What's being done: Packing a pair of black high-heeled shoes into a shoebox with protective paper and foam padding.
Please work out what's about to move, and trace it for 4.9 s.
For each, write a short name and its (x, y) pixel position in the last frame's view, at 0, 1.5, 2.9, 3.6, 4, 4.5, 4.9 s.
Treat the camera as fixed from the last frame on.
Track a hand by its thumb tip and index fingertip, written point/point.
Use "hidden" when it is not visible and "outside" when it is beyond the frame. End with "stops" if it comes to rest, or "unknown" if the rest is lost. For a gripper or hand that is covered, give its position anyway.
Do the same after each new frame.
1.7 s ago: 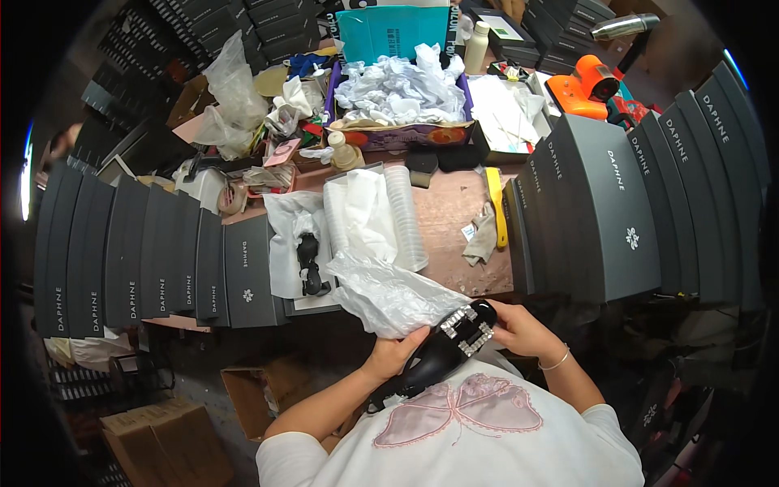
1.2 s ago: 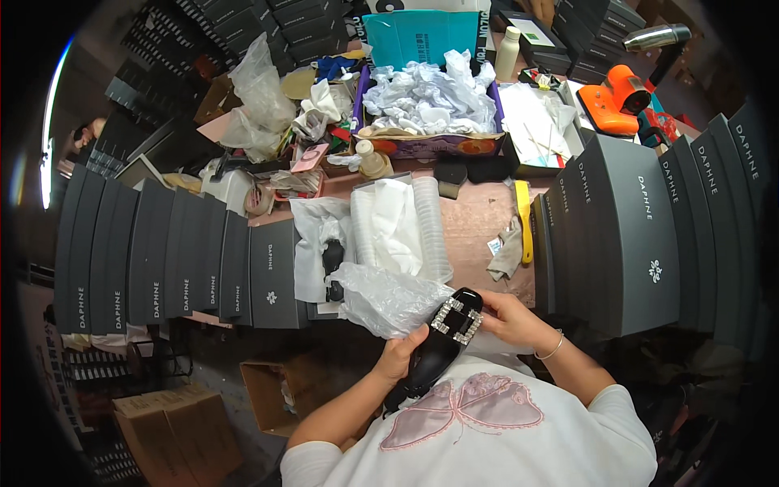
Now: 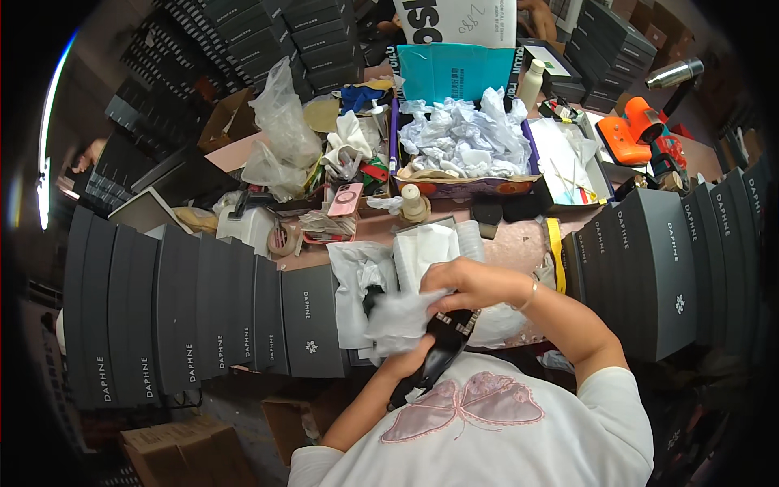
black high-heeled shoe: (438, 347) (422, 313) (452, 314) (460, 319) (462, 327) (512, 307) (515, 301)
thin white tissue paper: (402, 319) (425, 275) (437, 259) (435, 278) (439, 288) (506, 279) (510, 281)
left hand: (434, 333)/(431, 304) (414, 289)/(396, 265) (442, 281)/(434, 255) (435, 293)/(422, 270) (441, 301)/(413, 278) (379, 316)/(353, 306) (386, 322)/(359, 308)
right hand: (445, 314)/(428, 299) (422, 254)/(428, 251) (448, 290)/(452, 255) (454, 294)/(452, 263) (459, 316)/(458, 276) (514, 300)/(523, 288) (514, 333)/(524, 308)

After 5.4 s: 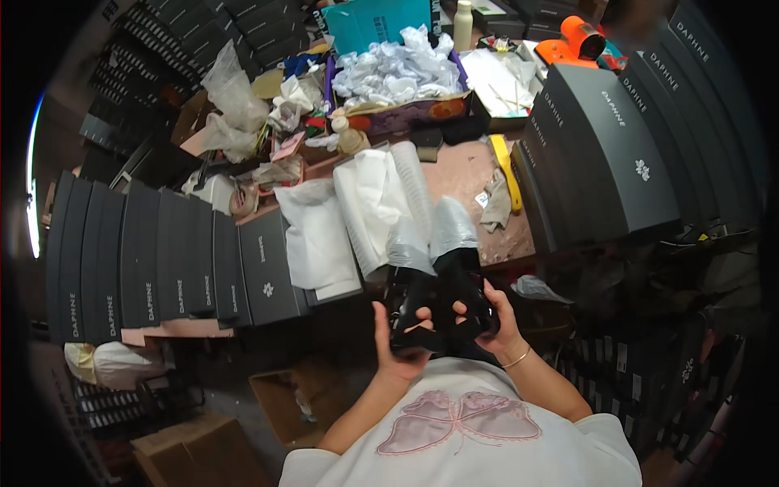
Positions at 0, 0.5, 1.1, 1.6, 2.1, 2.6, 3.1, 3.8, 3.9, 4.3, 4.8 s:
black high-heeled shoe: (465, 282) (490, 295) (457, 188) stops
black high-heeled shoe: (409, 292) (446, 313) (343, 212) (335, 191) (347, 206) (328, 200) (317, 197) (321, 206) (328, 201) (329, 203) (315, 209)
thin white tissue paper: (452, 228) (486, 249) (451, 169) stops
left hand: (369, 300)/(413, 315) (413, 322)/(443, 315) (327, 238)/(361, 237) (318, 226)/(360, 213) (337, 228)/(362, 221) (319, 225)/(339, 214) (312, 219)/(327, 208) (308, 219)/(327, 215) (309, 216)/(330, 211) (312, 222)/(334, 216) (299, 228)/(321, 221)
right hand: (490, 284)/(472, 274) (514, 310)/(496, 297) (429, 208)/(436, 181) (424, 195)/(396, 203) (423, 214)/(394, 227) (389, 211)/(381, 207) (398, 210)/(401, 171) (445, 230)/(438, 233) (423, 223)/(415, 215) (383, 252)/(381, 204) (361, 196)/(352, 183)

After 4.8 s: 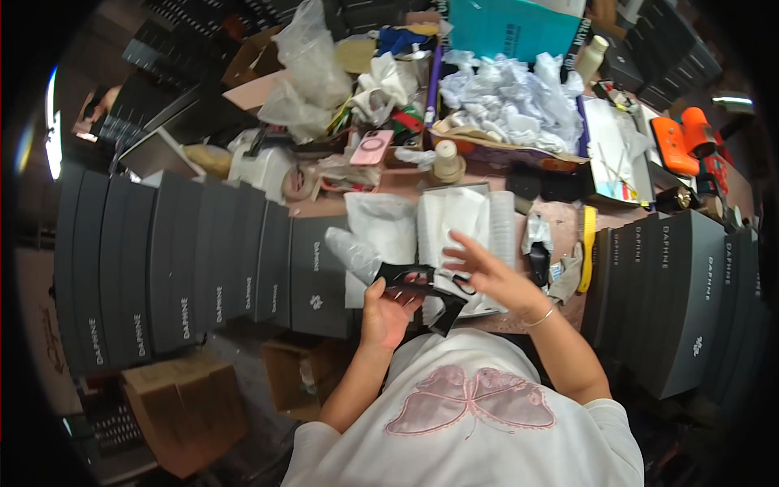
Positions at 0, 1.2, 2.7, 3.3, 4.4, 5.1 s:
black high-heeled shoe: (402, 278) (415, 223) (527, 303) (460, 340) (443, 342) (421, 304)
white fabric shoe bag: (383, 231) (383, 231) (383, 231) (394, 279) (390, 321) (417, 307)
black rectangular pad: (561, 187) (534, 185) (593, 226) stops
left hand: (374, 282)/(397, 274) (444, 218)/(441, 211) (441, 296)/(442, 266) (415, 314)/(413, 311) (404, 350)/(412, 336) (381, 353)/(378, 319)
right hand: (461, 286)/(446, 247) (540, 200)/(539, 177) (548, 335)/(521, 301) (487, 358)/(461, 331) (451, 327)/(441, 311) (412, 334)/(409, 307)

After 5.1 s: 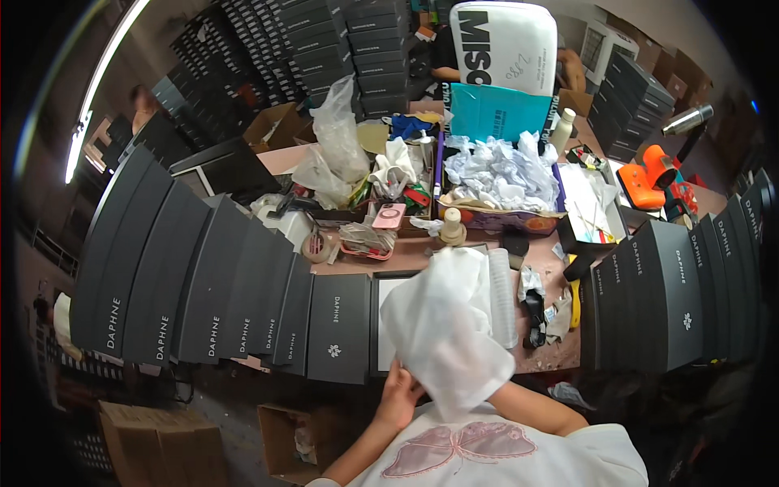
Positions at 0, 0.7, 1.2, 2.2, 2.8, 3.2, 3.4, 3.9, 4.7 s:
black high-heeled shoe: (533, 308) (533, 308) (525, 319) (498, 352) (467, 354) hidden hidden hidden hidden
black high-heeled shoe: (444, 335) (557, 329) (540, 298) hidden hidden hidden hidden hidden hidden
thin white tissue paper: (531, 284) (531, 284) (514, 297) (458, 336) hidden hidden hidden hidden hidden
white fabric shoe bag: (444, 331) (561, 316) (545, 292) (466, 300) stops
white fabric shoe bag: (470, 287) (470, 287) (458, 254) (375, 291) (409, 326) (534, 312) (565, 317) (572, 284) (572, 284)
white foam padding sheet: (500, 296) (500, 296) (500, 296) (500, 296) (500, 296) (500, 296) (500, 296) (500, 296) (448, 311)
left hand: (412, 375)/(404, 353) (527, 360)/(516, 315) (429, 241)/(427, 251) (392, 330)/(395, 301) (429, 353)/(447, 322) (519, 386)/(543, 365) (543, 396)/(566, 379) (428, 368)/(441, 377) (464, 345)/(462, 335)
right hand: (437, 362)/(433, 339) (557, 341)/(547, 335) (536, 317)/(532, 308) (537, 366)/(507, 337) (500, 352)/(483, 348) (514, 348)/(504, 343) (527, 340)/(519, 336) (486, 340)/(490, 322) (524, 341)/(528, 310)

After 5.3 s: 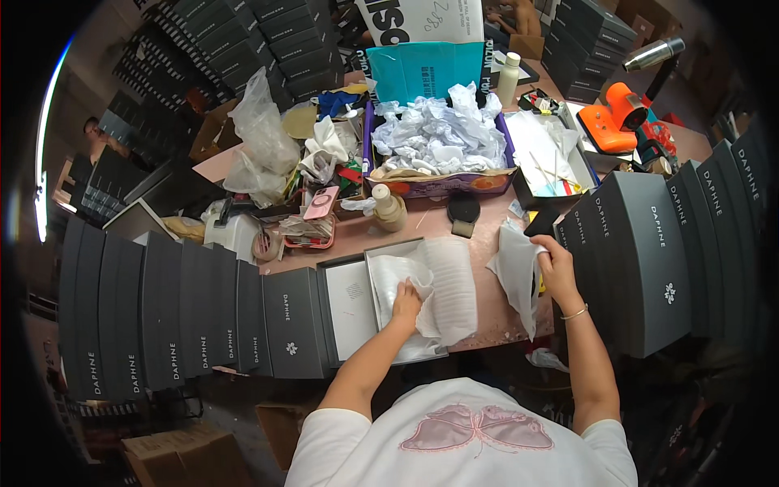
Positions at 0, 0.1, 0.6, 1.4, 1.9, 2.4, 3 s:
black high-heeled shoe: hidden (526, 285) (475, 296) (410, 306) hidden hidden hidden
white fabric shoe bag: (517, 270) (500, 292) (316, 344) (370, 300) (388, 268) (359, 282) (359, 282)
white foam padding sheet: (436, 286) (433, 285) (414, 331) (414, 331) (414, 331) (414, 331) (407, 294)
left hand: (418, 317)/(414, 297) (423, 313)/(419, 297) (363, 355)/(398, 347) (383, 299)/(369, 268) (420, 292)/(409, 289) (391, 330)/(383, 317) (368, 364)/(370, 356)
right hand: (543, 253)/(535, 242) (541, 244)/(531, 233) (333, 408)/(312, 401) (426, 357)/(430, 308) (422, 326)/(417, 303) (430, 329)/(430, 299) (429, 335)/(430, 303)

